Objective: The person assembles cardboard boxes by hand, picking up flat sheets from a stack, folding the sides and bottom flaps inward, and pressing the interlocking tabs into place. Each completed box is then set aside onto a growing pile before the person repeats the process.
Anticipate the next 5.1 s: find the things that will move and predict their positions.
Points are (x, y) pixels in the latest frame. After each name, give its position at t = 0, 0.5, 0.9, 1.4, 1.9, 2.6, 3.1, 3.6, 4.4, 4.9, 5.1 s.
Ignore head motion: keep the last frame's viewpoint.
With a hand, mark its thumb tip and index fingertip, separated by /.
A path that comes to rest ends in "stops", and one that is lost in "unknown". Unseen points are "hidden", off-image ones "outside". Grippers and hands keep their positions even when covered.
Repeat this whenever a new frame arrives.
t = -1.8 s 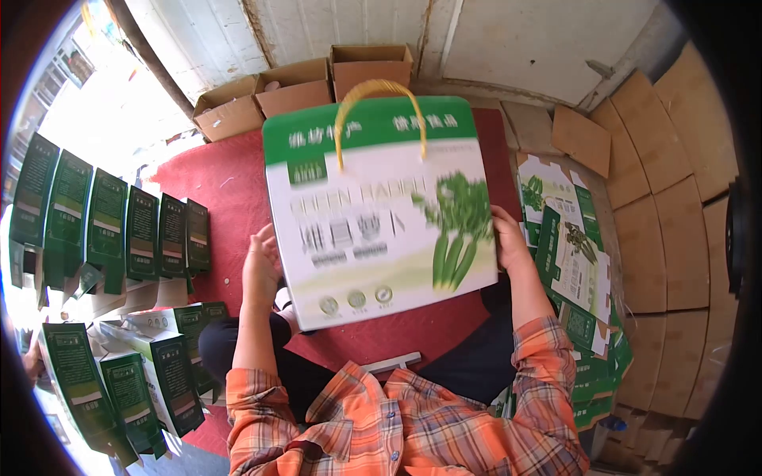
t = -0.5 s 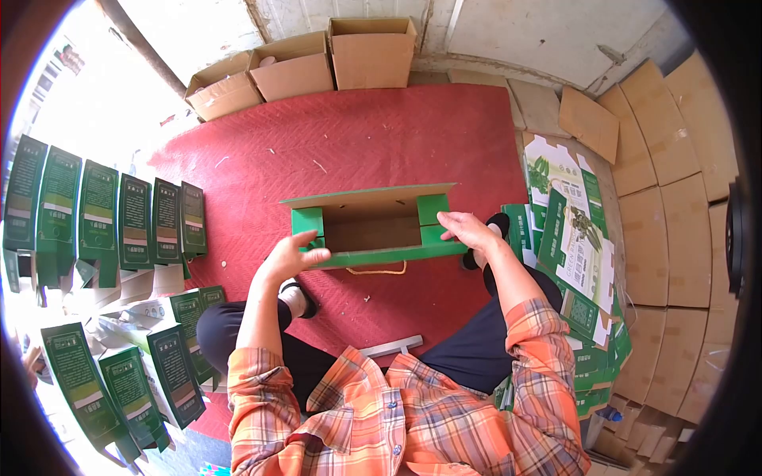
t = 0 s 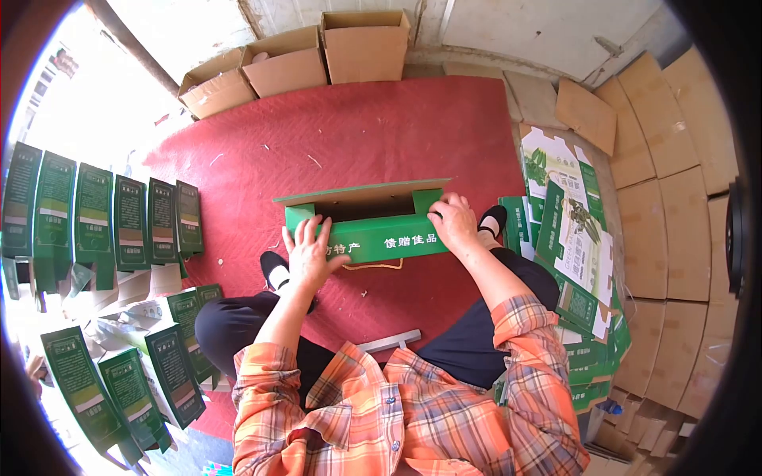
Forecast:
green and white radish gift box: (367, 224) (365, 226) (366, 226) (365, 224) (354, 204) hidden hidden hidden hidden hidden hidden
green and white radish gift box: (576, 252) (576, 252) (576, 252) (576, 252) (576, 252) (576, 252) (576, 252) (576, 252) (576, 252) (613, 225) (586, 155)
left hand: (341, 251)/(328, 218) (338, 259)/(338, 222) (339, 260)/(339, 220) (332, 262)/(337, 222) (333, 254)/(308, 215) unknown
right hand: (429, 212)/(434, 205) (422, 253)/(413, 215) (421, 252)/(411, 210) (423, 249)/(408, 205) (476, 181)/(479, 159) (469, 182)/(467, 168) (469, 199)/(470, 188) (556, 220)/(555, 216) (555, 291)/(548, 293) (621, 236)/(616, 236) (609, 212)/(606, 200)

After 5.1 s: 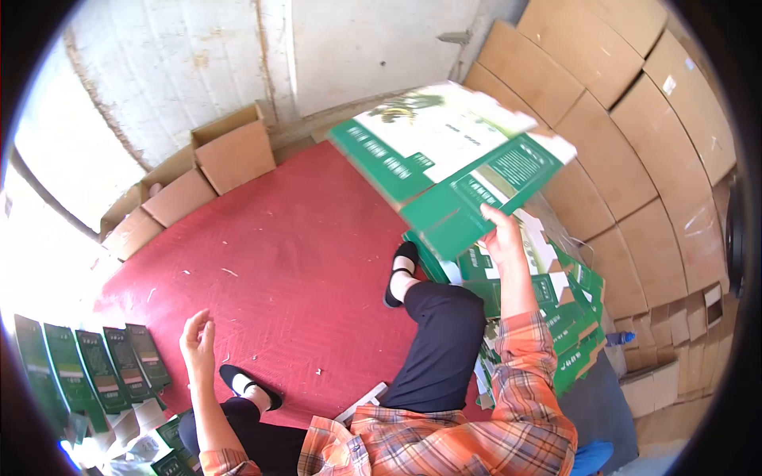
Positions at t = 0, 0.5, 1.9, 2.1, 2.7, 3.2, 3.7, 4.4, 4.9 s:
green and white radish gift box: (450, 161) (236, 288) (307, 305) (305, 315) (270, 326) (266, 317) (271, 307) (262, 303) (270, 309)
left hand: (210, 321)/(207, 310) (133, 334)/(140, 325) (218, 384)/(201, 359) (244, 385)/(227, 358) (174, 351)/(155, 334) (226, 381)/(203, 346) (222, 347)/(225, 335) (229, 347)/(187, 331) (213, 329)/(189, 309)
right hand: (485, 204)/(480, 194) (371, 295)/(358, 279) (353, 252)/(373, 206) (355, 258)/(369, 206) (354, 282)/(335, 270) (348, 276)/(334, 269) (340, 271)/(328, 253) (315, 278)/(301, 242) (315, 279)/(299, 244)

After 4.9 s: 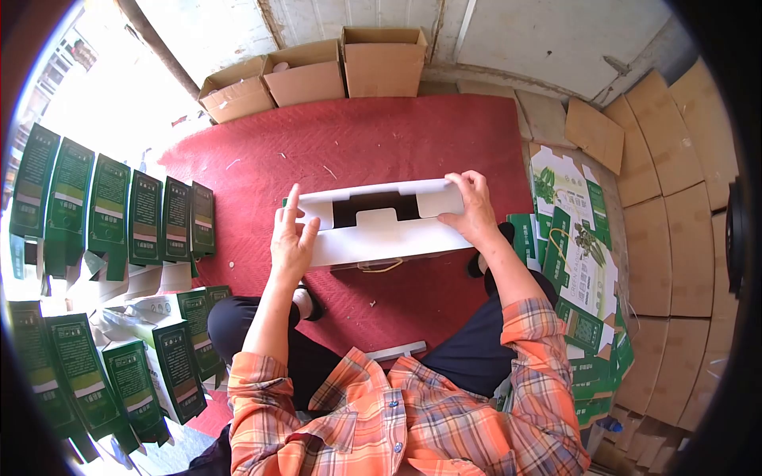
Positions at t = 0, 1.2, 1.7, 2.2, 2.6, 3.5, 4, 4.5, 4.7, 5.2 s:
green and white radish gift box: (381, 223) (381, 268) (380, 225) (379, 253) (378, 255) (375, 248) (374, 239) stops
left hand: (316, 217)/(298, 186) (285, 214)/(286, 216) (292, 238)/(296, 233) (292, 241)/(301, 244) (284, 229)/(291, 232) (330, 285)/(310, 236) (334, 261)/(318, 241) (344, 258)/(336, 236) (352, 280)/(351, 240) (352, 273)/(355, 237)
right hand: (443, 213)/(447, 174) (465, 188)/(463, 206) (468, 199)/(462, 204) (459, 225)/(451, 227) (461, 215)/(454, 225) (440, 263)/(448, 221) (432, 220)/(438, 217) (421, 269)/(413, 226) (422, 264)/(411, 227) (422, 260)/(409, 224)

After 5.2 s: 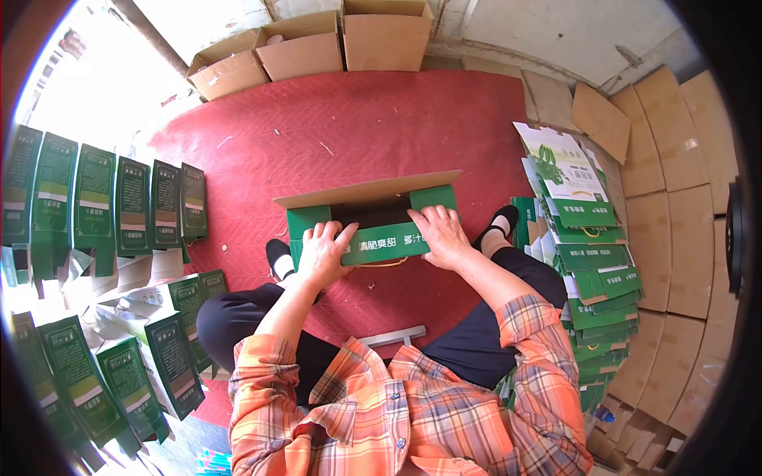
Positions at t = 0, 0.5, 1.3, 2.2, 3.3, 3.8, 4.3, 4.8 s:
green and white radish gift box: (373, 221) (371, 224) (368, 181) hidden hidden hidden hidden hidden
stack of green gift boxes: (143, 365) (143, 365) (143, 365) (143, 365) (143, 365) (169, 362) (143, 364) (151, 351)
left hand: (351, 260)/(355, 221) (352, 264)/(356, 218) (353, 241)/(331, 196) unknown
right hand: (426, 246)/(414, 207) (421, 254)/(411, 204) (273, 457)/(220, 459) (489, 263)/(483, 233) (476, 216)/(469, 196) (475, 224)/(469, 206) (446, 220)/(439, 203) (541, 210)/(542, 198)

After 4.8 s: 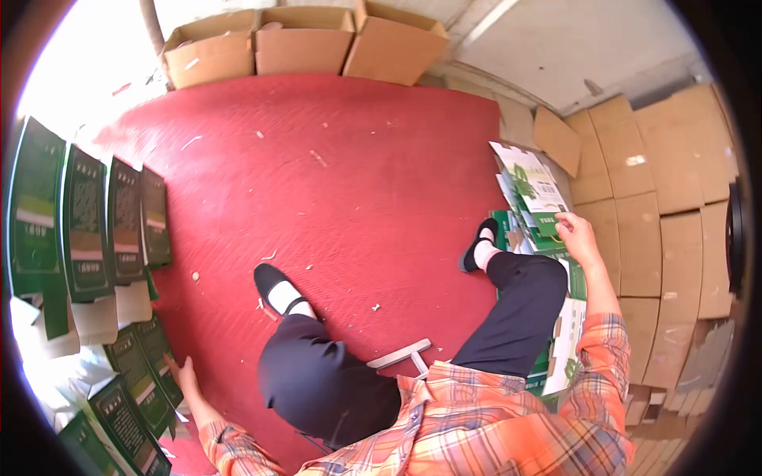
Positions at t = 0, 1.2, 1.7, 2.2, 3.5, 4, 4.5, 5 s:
green and white radish gift box: (532, 190) (533, 190) (564, 165) (506, 111) (466, 246) (450, 246) (418, 242) (405, 252)
stack of green gift boxes: (119, 411) (99, 409) stops
left hand: (188, 356)/(165, 349) (433, 235)/(430, 215) (440, 232)/(439, 208) (404, 200)/(342, 119) (471, 283)/(464, 291) (478, 260)/(466, 257) (374, 225)/(372, 206) (444, 283)/(429, 264)
right hand: (558, 225)/(556, 215) (533, 218)/(539, 204) (618, 181)/(615, 184) (654, 197)/(648, 186) (535, 223)/(577, 200) (521, 232)/(547, 199) (522, 250)/(519, 216) (516, 264)/(508, 234)

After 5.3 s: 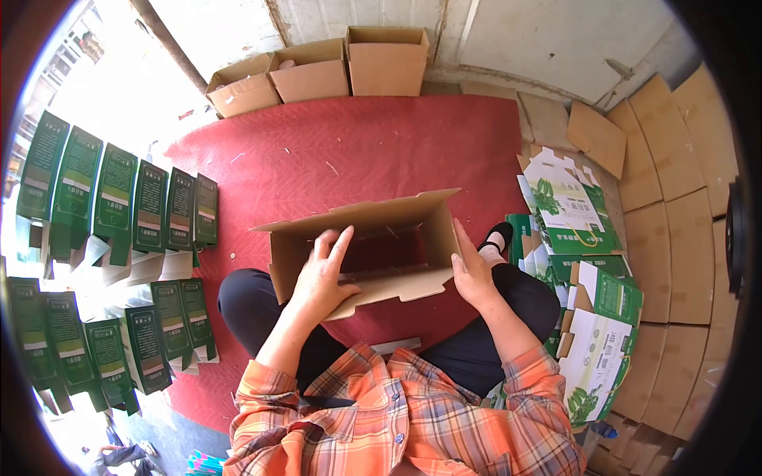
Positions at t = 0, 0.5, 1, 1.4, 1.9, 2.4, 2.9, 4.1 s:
green and white radish gift box: (363, 252) (377, 254) (372, 257) (356, 256) (358, 255) (359, 244) (362, 246) (366, 222)
left hand: (350, 283)/(346, 229) (341, 287)/(324, 231) (333, 298)/(313, 247) (334, 297)/(315, 256) (286, 298)/(250, 264) (323, 271)/(309, 245) (349, 289)/(342, 259) (250, 232)/(272, 224)
right hand: (455, 252)/(459, 217) (464, 242)/(464, 230) (465, 236)/(466, 224) (437, 257)/(444, 222) (437, 265)/(428, 244) (424, 241)/(426, 223) (412, 273)/(405, 241) (471, 192)/(451, 195)

